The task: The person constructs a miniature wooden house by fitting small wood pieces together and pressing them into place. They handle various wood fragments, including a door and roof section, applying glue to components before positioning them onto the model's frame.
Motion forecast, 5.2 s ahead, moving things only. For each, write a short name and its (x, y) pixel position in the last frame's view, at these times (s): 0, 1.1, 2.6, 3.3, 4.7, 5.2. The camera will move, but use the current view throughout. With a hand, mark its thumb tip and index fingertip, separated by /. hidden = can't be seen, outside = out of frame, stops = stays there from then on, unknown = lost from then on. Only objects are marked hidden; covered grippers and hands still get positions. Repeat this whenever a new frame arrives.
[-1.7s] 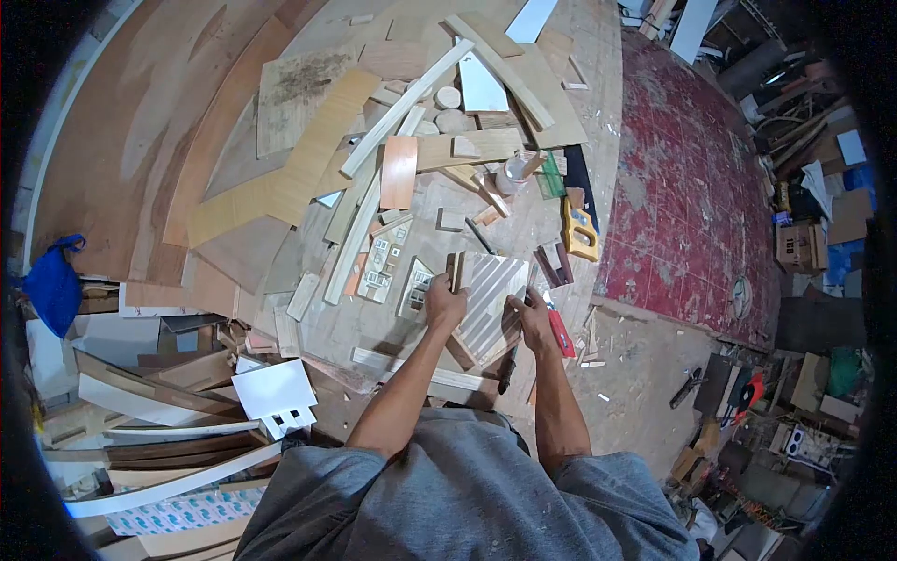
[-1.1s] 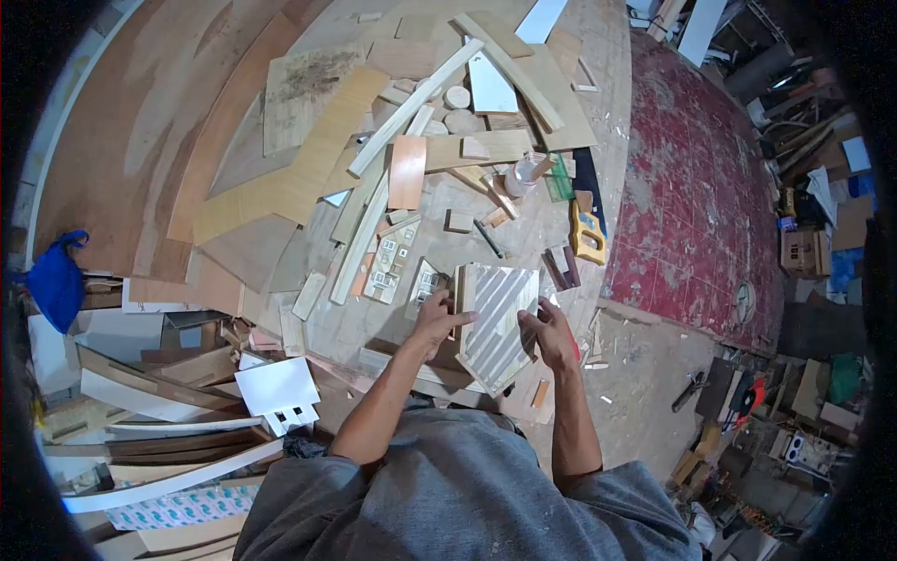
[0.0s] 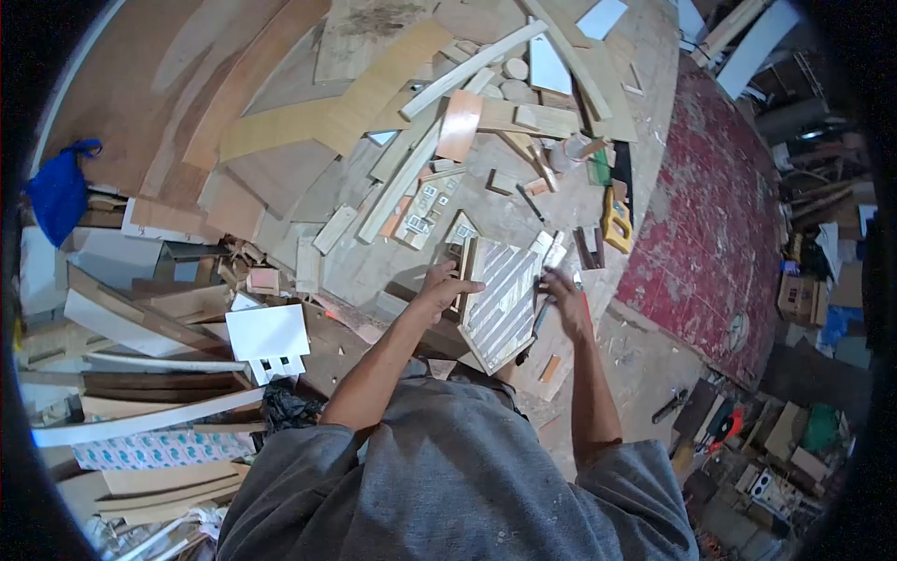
large wooden house model: (499, 299) (509, 300) (516, 281) (508, 293) (581, 275) (570, 320)
left hand: (480, 287)/(460, 269) (496, 285)/(477, 266) (497, 263)/(485, 249) (491, 274)/(476, 261) (539, 233)/(531, 198) (504, 301)/(539, 274)
right hand: (548, 279)/(548, 268) (535, 302)/(540, 291) (541, 285)/(544, 277) (533, 298)/(533, 295) (612, 263)/(605, 251) (580, 295)/(563, 289)

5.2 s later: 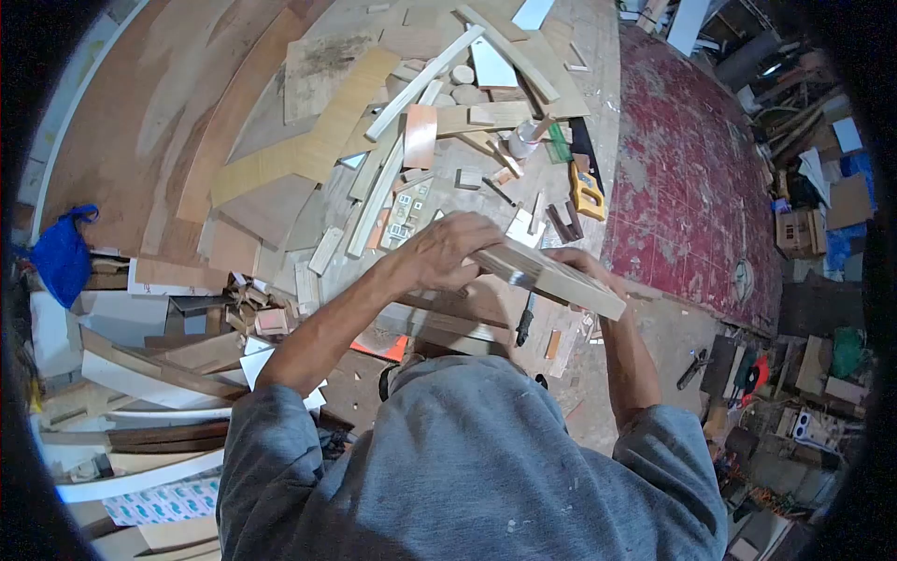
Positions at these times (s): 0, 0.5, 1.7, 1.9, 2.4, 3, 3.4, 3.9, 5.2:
large wooden house model: (544, 276) (500, 258) (482, 258) (484, 258) (497, 248) stops
small white flat panel: (524, 229) (524, 229) (524, 229) (539, 184) (541, 174) stops
short pale wood stick: (537, 213) (537, 213) (537, 213) (554, 187) (557, 174) stops
dark narrow block: (558, 223) (558, 223) (558, 223) (554, 200) stops
thin wood trim strip: hidden hidden hidden hidden hidden hidden (456, 292) (476, 289) (461, 297)
left hand: (476, 269)/(501, 238) (474, 270)/(474, 273) (463, 268)/(460, 266) (468, 270)/(465, 265) (477, 254)/(463, 249) (476, 255)/(458, 248) (475, 257)/(457, 244) (463, 273)/(458, 246) (432, 282)/(433, 271)
right hand: (549, 253)/(535, 254) (543, 261)/(535, 283) (522, 262)/(514, 257) (533, 218)/(531, 205) (525, 259)/(525, 262) (525, 258)/(526, 263) (524, 260)/(526, 264) (488, 298)/(493, 290) (469, 299)/(479, 289)

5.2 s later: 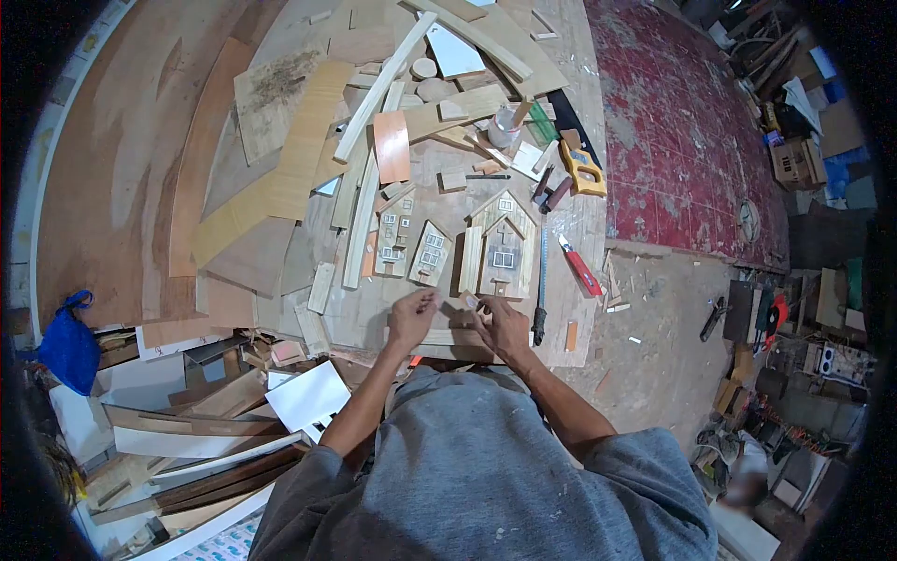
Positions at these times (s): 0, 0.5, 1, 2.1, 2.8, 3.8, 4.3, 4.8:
thin wood trim strip: (468, 310) (453, 246) (473, 217) (474, 226) stops
left hand: (435, 302)/(434, 290) (456, 243)/(456, 244) (476, 212)/(474, 211) (466, 235)/(469, 222) stops
right hand: (476, 314)/(485, 302) (486, 267)/(495, 257) (516, 252)/(519, 241) (492, 228)/(486, 220) (490, 228)/(479, 221) (495, 230)/(488, 221) (491, 227)/(484, 223) (486, 230)/(483, 224)

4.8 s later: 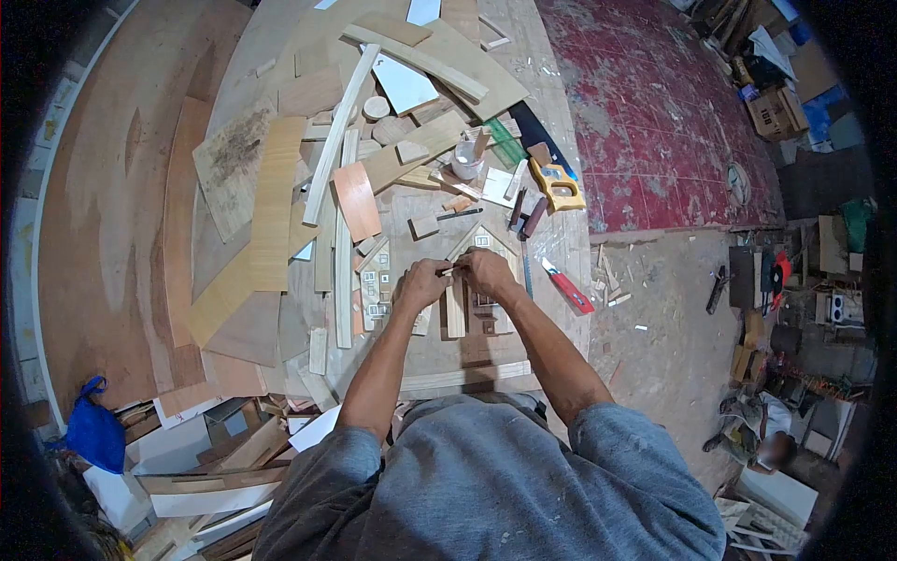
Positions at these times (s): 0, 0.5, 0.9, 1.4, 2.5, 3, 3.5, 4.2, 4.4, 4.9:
right hand: (466, 272)/(461, 266) (462, 272)/(461, 268) (496, 255)/(495, 238) (485, 273)/(479, 260) (499, 261)/(502, 244) (536, 381)/(537, 372) (538, 393)/(542, 382) (555, 397)/(559, 388) (569, 396)/(572, 385) (511, 317)/(509, 298)

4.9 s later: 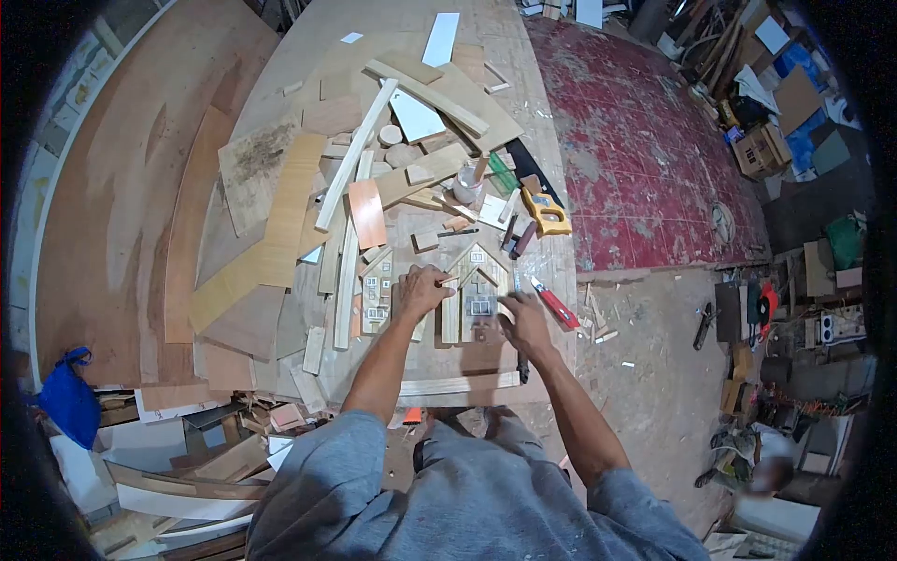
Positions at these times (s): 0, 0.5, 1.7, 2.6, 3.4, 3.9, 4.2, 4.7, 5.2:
small slanted house section with windows: (419, 327) (419, 327) (419, 327) (419, 327) (424, 313) stops
left hand: (453, 294)/(447, 279) (443, 287)/(445, 276) (447, 288)/(441, 277) (420, 347)/(397, 325) (431, 345)/(412, 319) (434, 345)/(412, 312) (432, 337)/(411, 305) (437, 354)/(432, 338) (453, 355)/(441, 337)
right hand: (503, 318)/(500, 300) (451, 282)/(454, 281) (451, 281)/(457, 280) (570, 392)/(574, 380) (556, 412)/(560, 403) (554, 429)/(555, 424) (552, 424)/(553, 420) (551, 426)/(552, 422) (548, 414)/(552, 408)

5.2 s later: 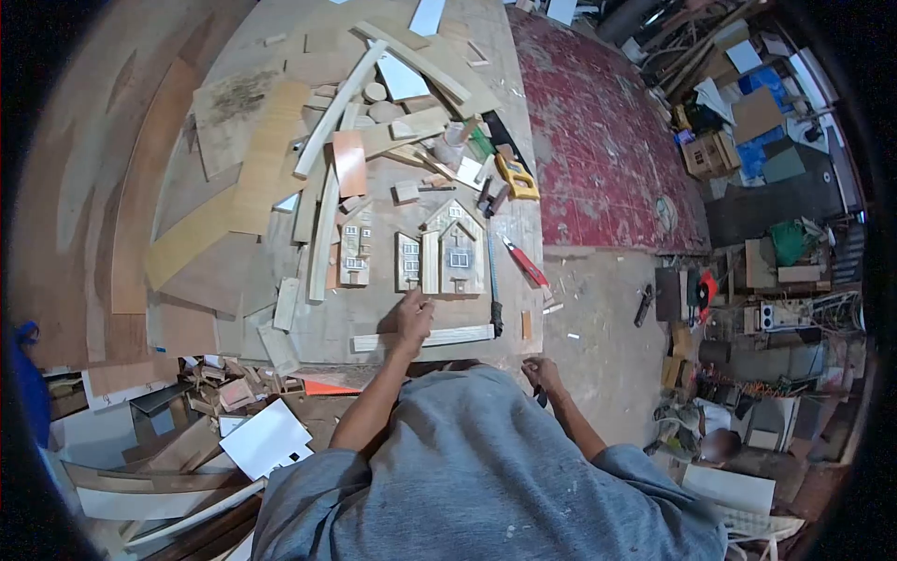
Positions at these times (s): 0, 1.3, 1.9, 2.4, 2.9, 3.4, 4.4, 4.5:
thin wood trim strip: hidden (412, 199) (366, 275) (323, 357) (406, 290) (411, 331) (415, 235) (415, 236)
small brown sandpaper piece: (505, 151) (505, 151) (505, 153) (511, 168) (445, 309) (408, 308) stops
left hand: (433, 305)/(419, 289) (402, 200)/(397, 188) (345, 279)/(333, 270) (363, 327)/(355, 321) (399, 296)/(395, 287) (407, 308)/(404, 302) (401, 294)/(413, 237) (400, 294)/(413, 237)
right hand: (521, 366)/(524, 362) (527, 291)/(530, 283) (516, 155)/(521, 150) (525, 165)/(523, 168) (453, 314)/(452, 318) (423, 328)/(419, 333) (418, 312)/(415, 314) (418, 312)/(415, 315)

